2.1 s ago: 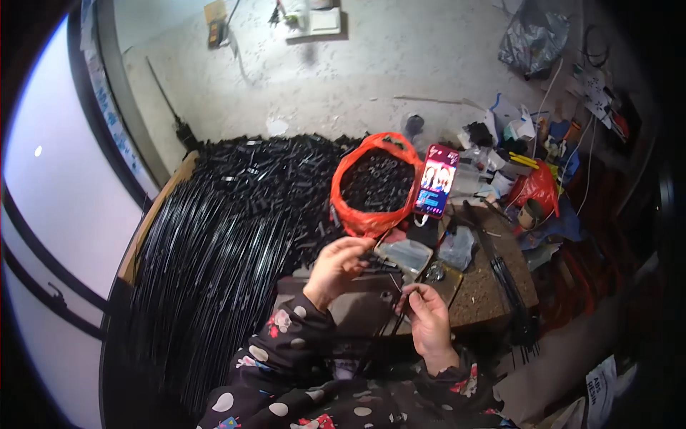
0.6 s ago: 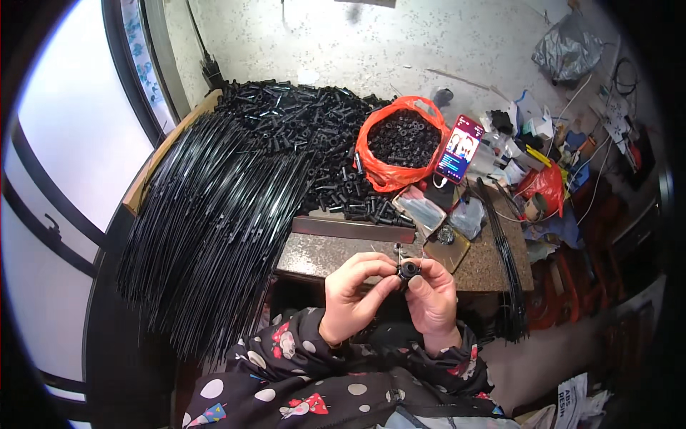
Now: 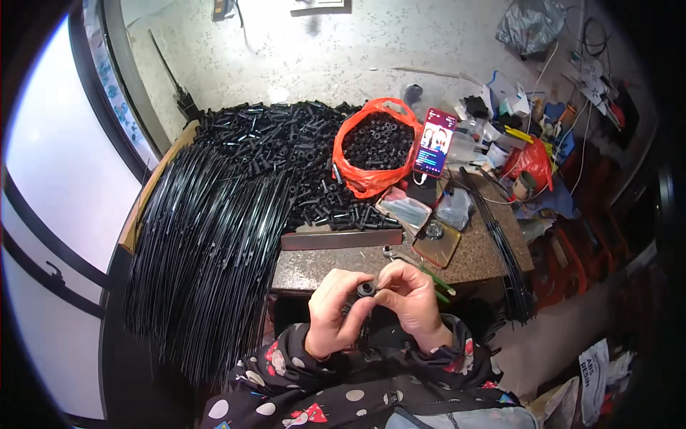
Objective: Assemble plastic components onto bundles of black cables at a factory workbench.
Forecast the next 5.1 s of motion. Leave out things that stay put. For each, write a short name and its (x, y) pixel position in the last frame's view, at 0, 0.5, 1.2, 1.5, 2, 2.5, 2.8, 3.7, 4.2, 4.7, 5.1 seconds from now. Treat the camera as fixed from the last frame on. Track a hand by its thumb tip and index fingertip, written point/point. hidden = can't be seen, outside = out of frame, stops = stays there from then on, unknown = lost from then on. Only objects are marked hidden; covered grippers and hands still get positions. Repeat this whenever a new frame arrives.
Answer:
green-handled pliers: (418, 268) (418, 268) (418, 268) (418, 268) (418, 268) (418, 268) (418, 268) (412, 272) (373, 305) (363, 327) (366, 328)
black plastic tubular hub: (367, 290) (356, 308) (353, 301) (353, 297) (344, 298) (333, 280) (340, 277) (338, 290) (311, 280) stops
bundle of thin black rods: (367, 325) (365, 343) (360, 342) (362, 341) (350, 336) (354, 309) (357, 307) (353, 320) (320, 318) (328, 327) (331, 329)
thin metal wire: (378, 281) (373, 316) (373, 306) (372, 296) (360, 306) hidden hidden hidden hidden hidden hidden
left hand: (374, 299)/(373, 282) (359, 323)/(369, 300) (361, 311)/(366, 288) (359, 308)/(367, 287) (335, 306)/(358, 298) (340, 283)/(347, 283) (360, 283)/(354, 287) (364, 296)/(367, 293) (300, 257)/(328, 243) (328, 275)/(343, 256) (338, 288)/(348, 269)
right hand: (376, 299)/(383, 283) (365, 316)/(376, 293) (364, 314)/(371, 304) (361, 308)/(378, 294) (359, 322)/(373, 286) (385, 261)/(390, 239) (433, 148)/(439, 125) (425, 304)/(424, 286) (407, 337)/(410, 325) (380, 356)/(374, 348) (381, 357)/(372, 342)

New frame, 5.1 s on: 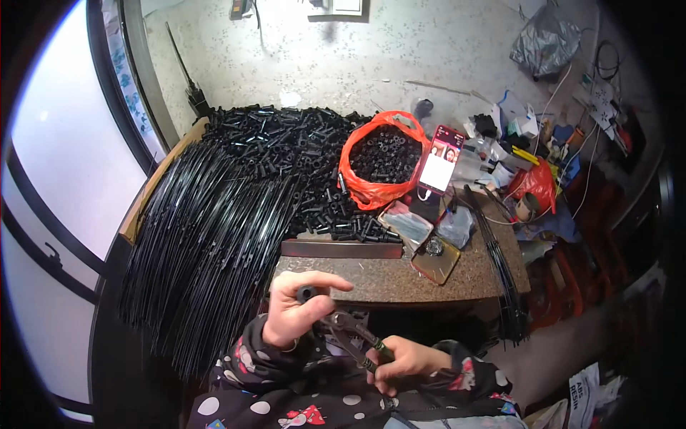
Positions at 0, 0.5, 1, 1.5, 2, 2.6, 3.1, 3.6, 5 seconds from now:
green-handled pliers: (357, 340) (366, 335) (360, 329) (357, 332) (418, 244) (434, 233) (434, 263) (482, 223) (432, 241)
black plastic tubular hub: (307, 294) (320, 288) (316, 289) (323, 294) (325, 293) (336, 295) (369, 299) (359, 277) (337, 301)
bundle of thin black rods: (323, 339) (327, 341) (331, 344) (335, 345) (345, 323) (348, 324) (352, 330) (355, 337) (351, 333)
left hand: (332, 300)/(343, 282) (354, 329)/(346, 278) (358, 321)/(346, 280) (353, 295)/(347, 281) (361, 307)/(354, 271) (367, 310)/(364, 279) (402, 314)/(387, 267) (393, 297)/(388, 264) (369, 319)/(366, 296)
right hand: (370, 369)/(362, 353) (380, 373)/(367, 366) (371, 360)/(356, 336) (357, 361)/(359, 359) (435, 258)/(437, 246) (441, 249)/(444, 239) (384, 305)/(397, 292) (455, 240)/(457, 242) (439, 253)/(442, 242)

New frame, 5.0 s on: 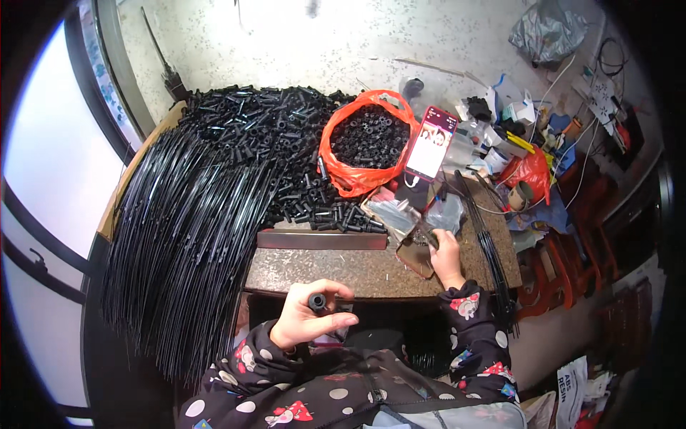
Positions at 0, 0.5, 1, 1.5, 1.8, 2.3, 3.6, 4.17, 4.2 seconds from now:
green-handled pliers: (423, 232) (451, 210) (424, 268) (436, 305) (391, 262) (354, 339) (362, 285) (383, 276) (383, 276)
black plastic tubular hub: (317, 302) (316, 317) (343, 311) (341, 315) (291, 298) (296, 303) (287, 299) (120, 296) (121, 289)
bundle of thin black rods: (332, 337) (337, 335) (334, 333) (331, 330) (329, 329) hidden (336, 322) (286, 313) (290, 313)
left hand: (352, 322)/(349, 297) (352, 338)/(349, 312) (382, 327)/(366, 273) (376, 332)/(354, 268) (327, 316)/(325, 267) (335, 319)/(327, 293) (317, 303)/(309, 264) (127, 317)/(163, 286) (113, 320)/(149, 277)
right hand: (431, 244)/(434, 233) (429, 236)/(435, 232) (363, 309)/(378, 296) (350, 317)/(372, 304) (363, 326)/(366, 318) (371, 371)/(347, 349) (371, 318)/(370, 296) (366, 320)/(374, 282) (359, 338)/(362, 293)

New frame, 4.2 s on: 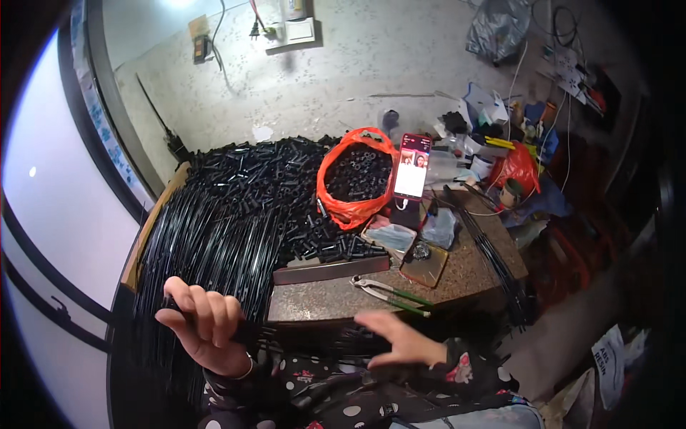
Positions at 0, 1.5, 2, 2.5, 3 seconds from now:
bundle of thin black rods: (311, 338) (482, 239) stops
left hand: (165, 326)/(194, 295) (218, 307)/(208, 293) (193, 295)/(186, 287) (192, 301)/(182, 297) (190, 304)/(182, 299)
right hand: (375, 349)/(371, 309) (418, 222)/(418, 199) (394, 303)/(386, 297) (422, 232)/(422, 215) (413, 221)/(419, 198)

